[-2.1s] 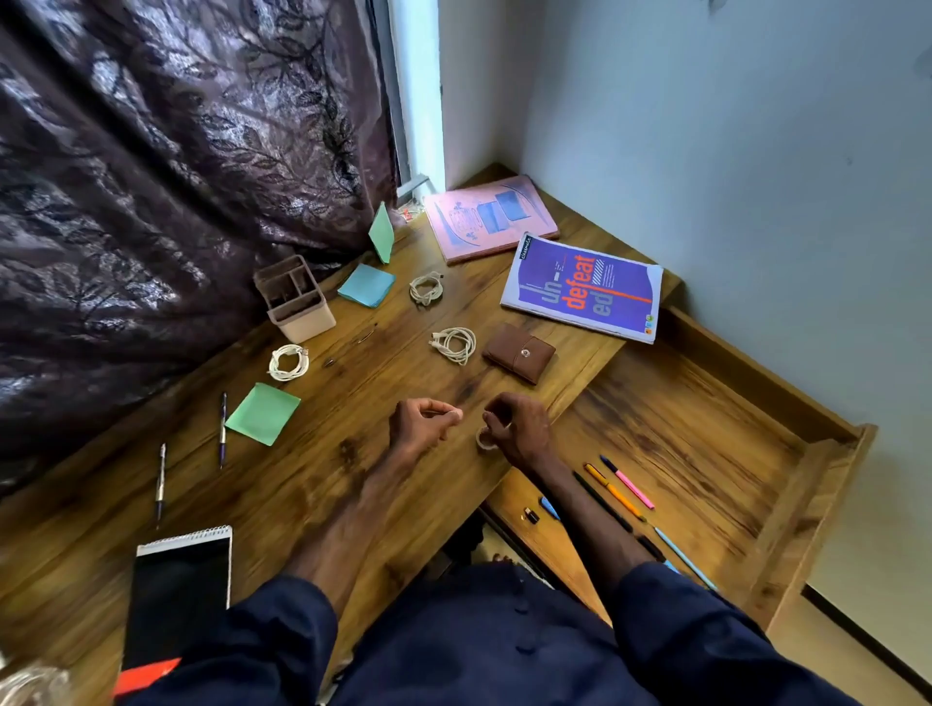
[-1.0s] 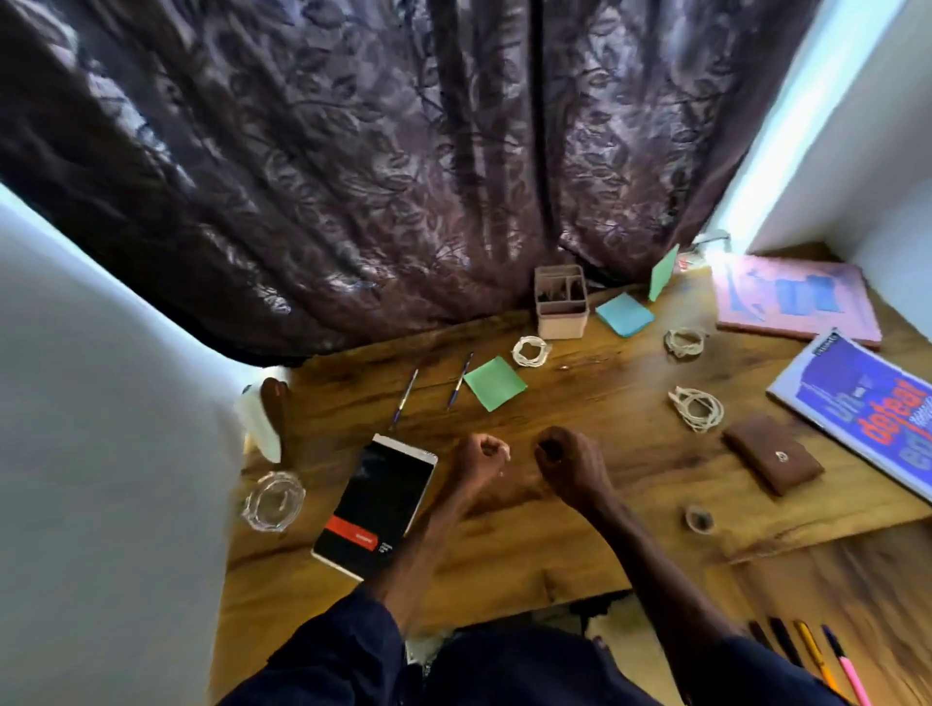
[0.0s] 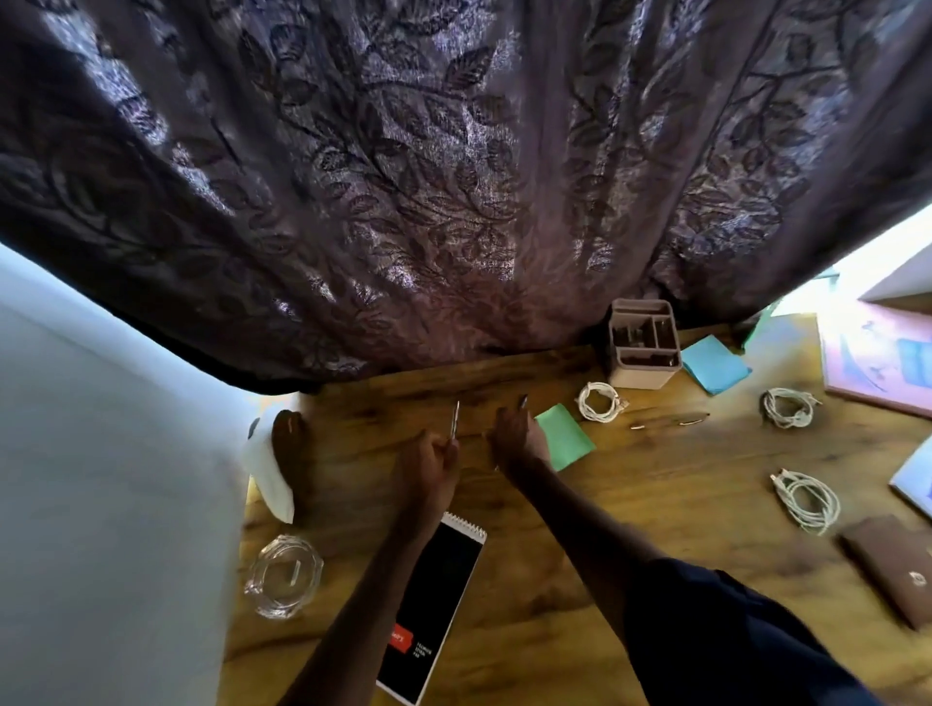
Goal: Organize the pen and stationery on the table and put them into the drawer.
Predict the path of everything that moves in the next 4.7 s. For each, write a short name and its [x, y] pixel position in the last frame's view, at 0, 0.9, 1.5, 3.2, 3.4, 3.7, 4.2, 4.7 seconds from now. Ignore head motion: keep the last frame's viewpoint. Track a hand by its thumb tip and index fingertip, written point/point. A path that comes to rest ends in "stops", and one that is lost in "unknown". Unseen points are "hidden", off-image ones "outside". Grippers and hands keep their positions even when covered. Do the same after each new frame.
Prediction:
black and silver pen with blue cap: [453, 431] [660, 494] outside hidden outside outside outside outside
blue and silver pen: [518, 416] [702, 543] outside outside outside outside outside outside
left hand: [453, 441]/[445, 446] [665, 504]/[648, 507] outside unknown
right hand: [500, 425]/[504, 423] [710, 555]/[692, 536] outside outside outside outside outside outside

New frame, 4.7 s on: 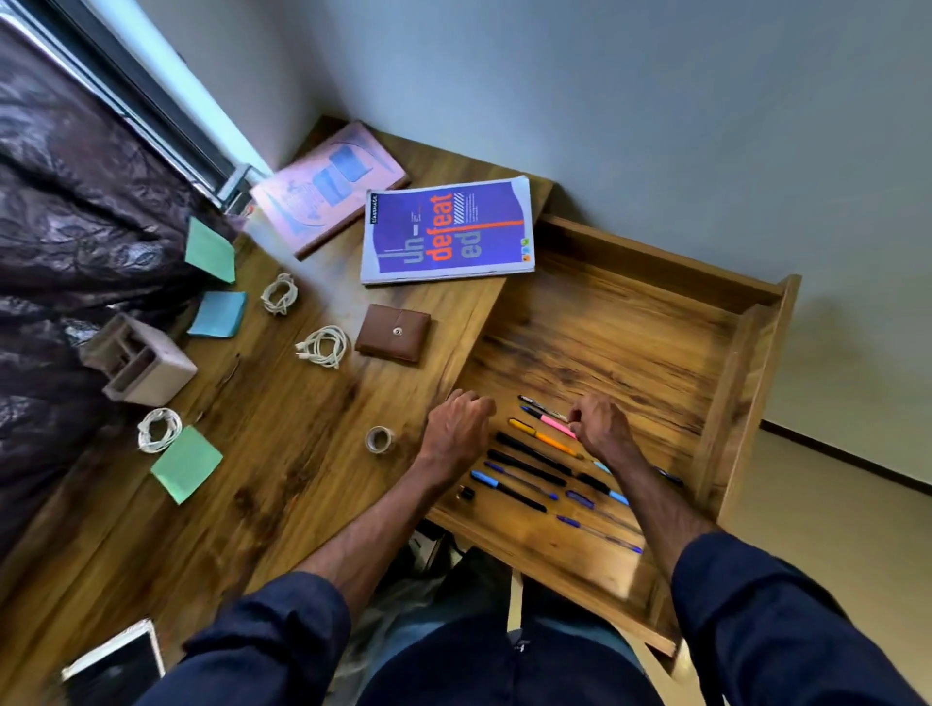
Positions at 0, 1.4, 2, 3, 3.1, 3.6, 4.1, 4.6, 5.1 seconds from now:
black and silver pen with blue cap: [548, 412] [566, 404] hidden hidden hidden [567, 421] stops
thin transparent pen: [218, 386] [218, 386] [218, 386] [218, 386] [218, 386] [395, 401] [602, 419] [640, 435] [635, 450]
left hand: [490, 411]/[492, 405] [497, 412]/[505, 421] [478, 409]/[485, 416] [200, 402]/[195, 386] [198, 396]/[196, 383] [342, 390]/[336, 382] [511, 410]/[522, 395] [512, 437]/[522, 427] [505, 434]/[512, 425]
right hand: [575, 424]/[573, 425] [565, 405]/[561, 398] [544, 389]/[543, 383] [289, 396]/[272, 398] [294, 397]/[276, 399] [346, 391]/[335, 387] [610, 431]/[600, 422] [644, 442]/[638, 436] [619, 424]/[613, 411]

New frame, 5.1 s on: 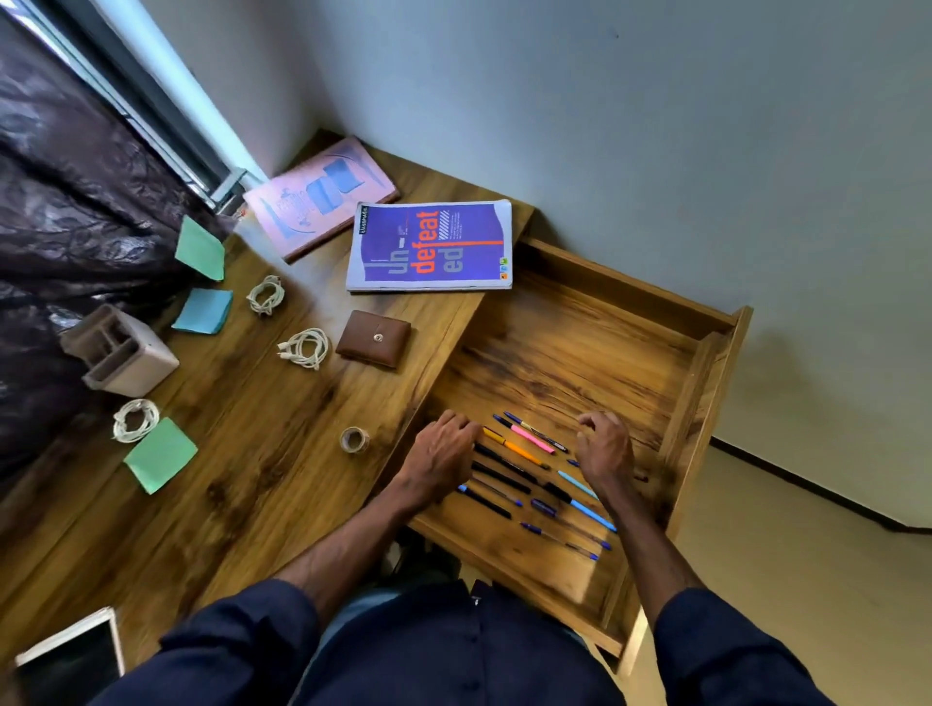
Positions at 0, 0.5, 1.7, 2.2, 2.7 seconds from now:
thin transparent pen: [594, 461] [585, 478] hidden hidden hidden
large coiled white cable: [304, 348] [304, 348] [300, 345] [289, 366] [285, 351]
small coiled white cable: [135, 421] [135, 421] [135, 421] [123, 413] [155, 401]
left hand: [474, 439]/[482, 432] [334, 443]/[340, 438] [194, 424]/[201, 419] [154, 406]/[114, 393] [163, 407]/[144, 396]
right hand: [582, 436]/[578, 424] [399, 406]/[391, 399] [287, 366]/[285, 354] [288, 378]/[277, 365] [277, 367]/[270, 351]

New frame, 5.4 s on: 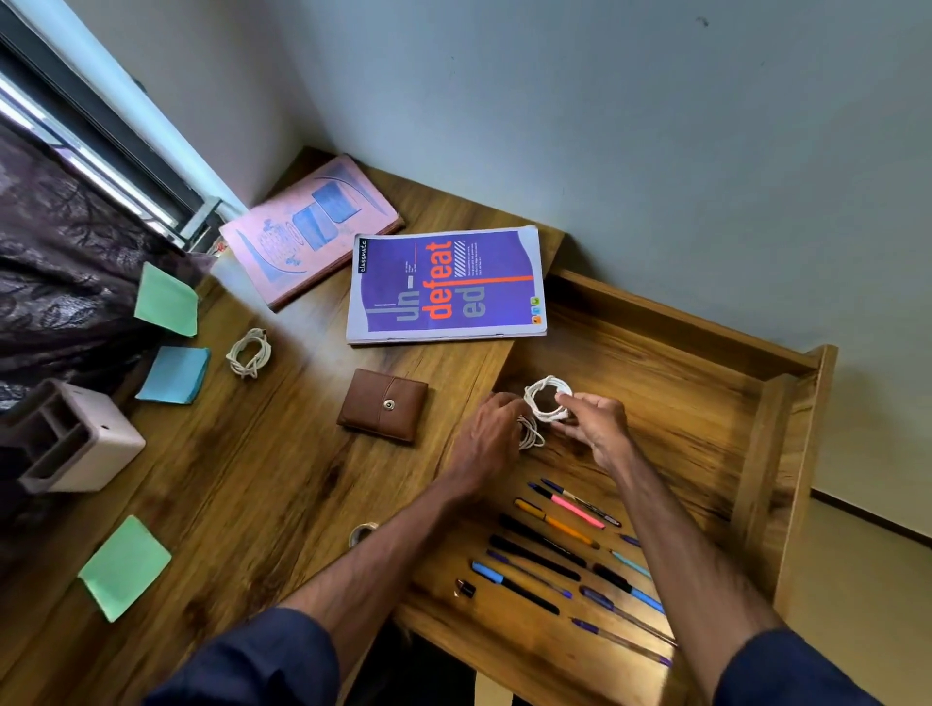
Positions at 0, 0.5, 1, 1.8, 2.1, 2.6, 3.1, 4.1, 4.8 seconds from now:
small coiled white cable: [548, 399] [528, 375] stops
coiled off-white cable: [249, 354] [249, 354] [249, 354] [249, 354] [249, 354] [249, 354] [343, 375] [574, 363] [565, 341]
left hand: [520, 425]/[531, 408] [484, 407]/[490, 396] [474, 407]/[488, 401] [238, 423]/[232, 400] [241, 425]/[231, 406] [257, 378]/[248, 359] [329, 400]/[330, 374] [455, 410]/[462, 400] [436, 427]/[444, 416]
right hand: [556, 397]/[561, 400] [539, 378]/[545, 379] [539, 381]/[548, 373] [334, 412]/[330, 400] [313, 424]/[305, 419] [306, 419]/[296, 417] [338, 383]/[344, 394] [569, 369]/[586, 369] [527, 391]/[528, 382]

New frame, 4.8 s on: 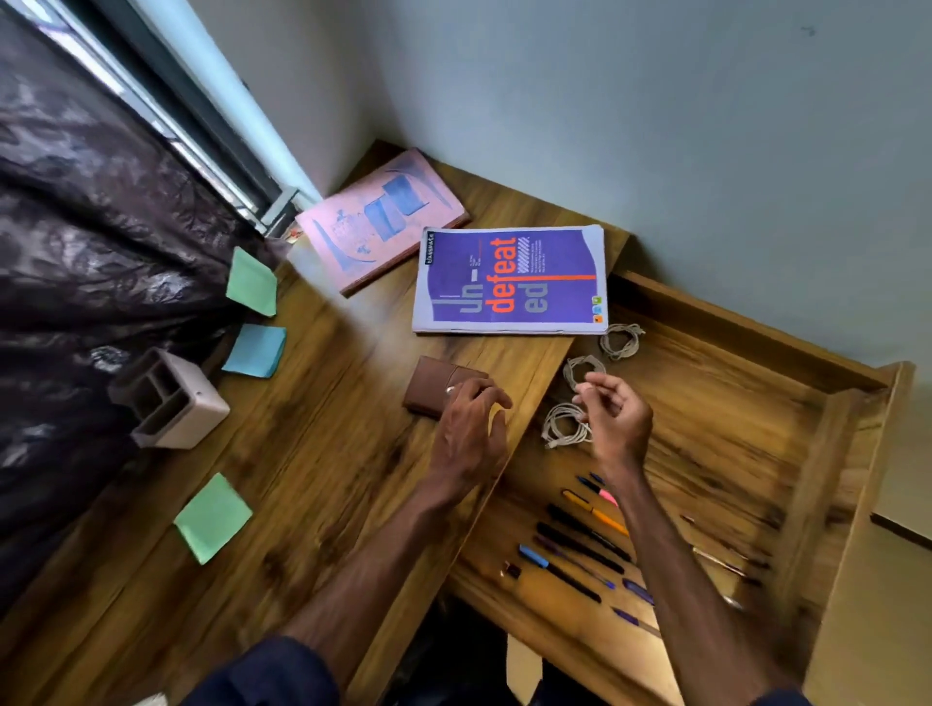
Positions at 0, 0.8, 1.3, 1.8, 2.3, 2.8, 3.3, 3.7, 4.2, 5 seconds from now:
brown leather wallet: [443, 389] [443, 389] [450, 410] [630, 437] [637, 446] stops
small tape roll: [426, 508] [425, 501] [414, 489] [518, 473] [568, 467] [622, 441] [662, 419] [663, 408] [642, 400] [640, 400]
left hand: [499, 416]/[507, 406] [439, 522]/[423, 488] [429, 508]/[417, 474] [530, 495]/[521, 454] [579, 483]/[571, 445] [639, 459]/[628, 428] [614, 450]/[617, 424] [598, 447]/[602, 425] [579, 439]/[583, 424] [471, 444]/[476, 426]
right hand: [587, 388]/[589, 379] [456, 433]/[463, 410] [448, 451]/[466, 396] [620, 482]/[651, 431] [632, 488]/[650, 440] [626, 440]/[628, 432] [650, 428]/[665, 408] [656, 421]/[670, 393] [640, 412]/[649, 388] [527, 414]/[530, 396]

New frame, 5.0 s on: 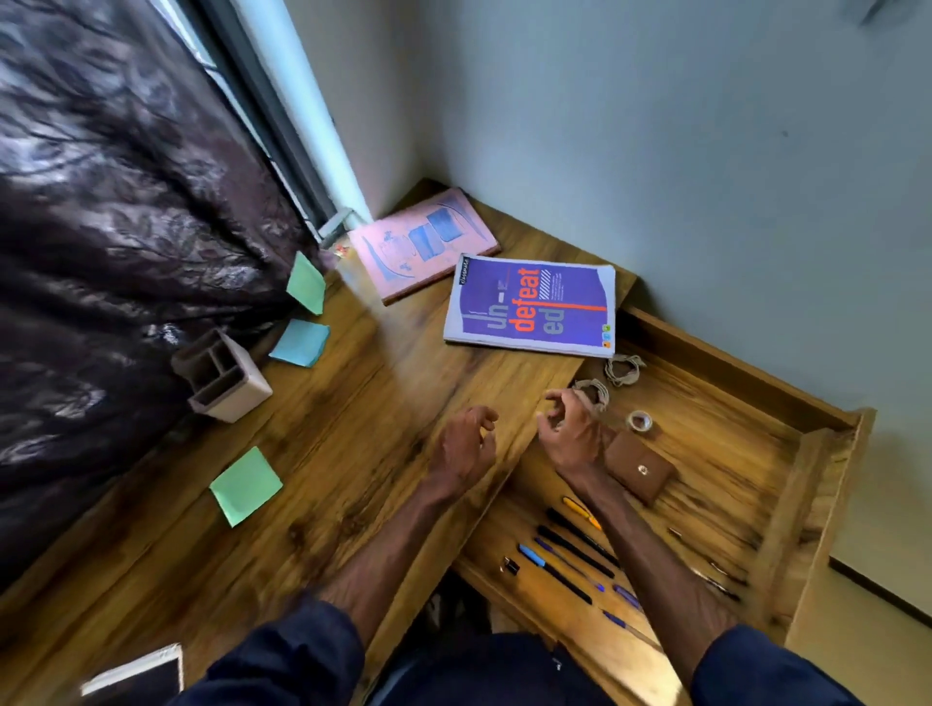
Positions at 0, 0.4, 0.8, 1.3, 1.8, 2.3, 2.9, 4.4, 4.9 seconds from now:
pink desk organizer: [221, 376] [221, 376] [221, 376] [221, 376] [225, 384] [317, 417] [407, 441] [721, 415] [723, 414]
left hand: [491, 436]/[496, 421] [400, 491]/[403, 477] [358, 535]/[357, 520] [282, 490]/[270, 470] [227, 417]/[219, 411] [329, 447]/[317, 453] [425, 491]/[418, 488] [628, 445]/[633, 443] [644, 463]/[650, 464]
right hand: [542, 414]/[546, 398] [451, 455]/[445, 438] [408, 502]/[405, 490] [350, 485]/[345, 479] [335, 474]/[330, 472] [324, 436]/[337, 453] [422, 468]/[432, 476] [766, 428]/[763, 432] [779, 431]/[775, 428]

